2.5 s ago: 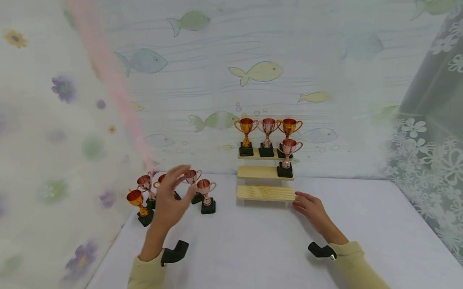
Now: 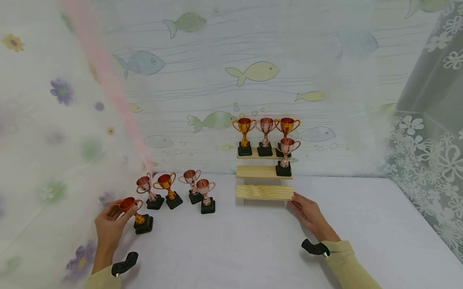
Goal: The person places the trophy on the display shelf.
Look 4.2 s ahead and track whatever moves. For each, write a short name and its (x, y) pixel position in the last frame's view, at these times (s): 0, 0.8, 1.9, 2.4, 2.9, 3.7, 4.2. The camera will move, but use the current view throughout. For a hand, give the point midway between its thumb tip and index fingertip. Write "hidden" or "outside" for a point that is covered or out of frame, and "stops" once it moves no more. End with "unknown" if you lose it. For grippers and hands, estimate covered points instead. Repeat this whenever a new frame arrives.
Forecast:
gold trophy with black base: (137, 215) (156, 212) (226, 177) (248, 163) (261, 159) stops
left hand: (130, 203) (149, 196) (224, 164) (250, 149) (263, 145) (265, 143) (260, 141)

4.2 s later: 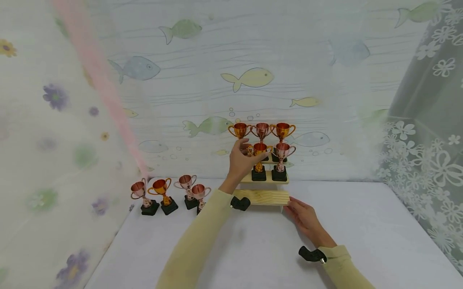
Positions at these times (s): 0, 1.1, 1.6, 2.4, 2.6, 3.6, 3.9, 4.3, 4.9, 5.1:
rose pink trophy with black base: (200, 201) (200, 201) (200, 201) (200, 203) (201, 203) (212, 191) (220, 183) (232, 173) (238, 167) (239, 166)
left hand: (255, 145) (191, 187) (192, 190) (198, 192) (198, 192) (209, 179) (216, 170) (228, 161) (235, 155) (238, 154)

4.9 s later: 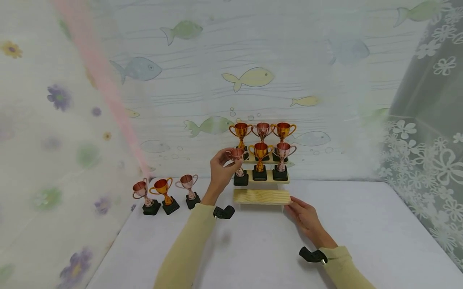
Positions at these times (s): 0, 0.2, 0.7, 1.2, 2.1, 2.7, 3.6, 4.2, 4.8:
left hand: (236, 154) (238, 154) (241, 151) (241, 150) (240, 150) (213, 149) (130, 192) (137, 190) (139, 187)

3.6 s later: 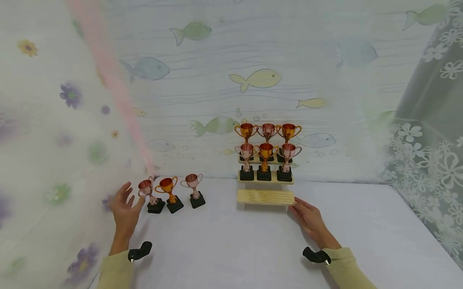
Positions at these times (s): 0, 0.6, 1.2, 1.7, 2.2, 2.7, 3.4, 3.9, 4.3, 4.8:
rose pink trophy with black base: (151, 196) (151, 196) (151, 197) (151, 196) (141, 195) (128, 184) (178, 162) (221, 170) (247, 176) (270, 184)
left hand: (136, 189) (143, 188) (145, 185) (144, 186) (135, 183) (121, 170) (172, 149) (218, 157) (245, 165) (269, 172)

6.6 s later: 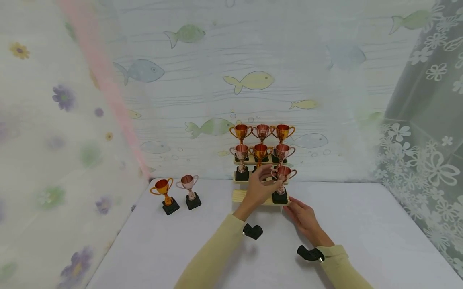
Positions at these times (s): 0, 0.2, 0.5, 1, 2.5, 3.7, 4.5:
gold trophy with black base: (166, 197) (166, 197) (166, 197) (166, 197) (167, 196) (155, 196) (208, 195)
left hand: (275, 173) (267, 176) (243, 181) (158, 187) (161, 184) (148, 182) (206, 184)

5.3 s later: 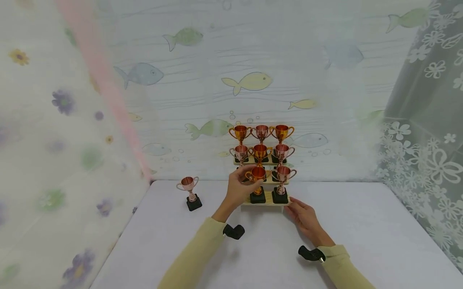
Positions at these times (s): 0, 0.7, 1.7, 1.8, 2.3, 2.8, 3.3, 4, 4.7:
rose pink trophy with black base: (191, 193) (191, 193) (191, 193) (191, 193) (191, 193) (191, 193) (191, 193) (196, 192) (224, 188)
left hand: (257, 173) (262, 172) (252, 176) (248, 178) (209, 182) (181, 180) (188, 181) (193, 181) (221, 176)

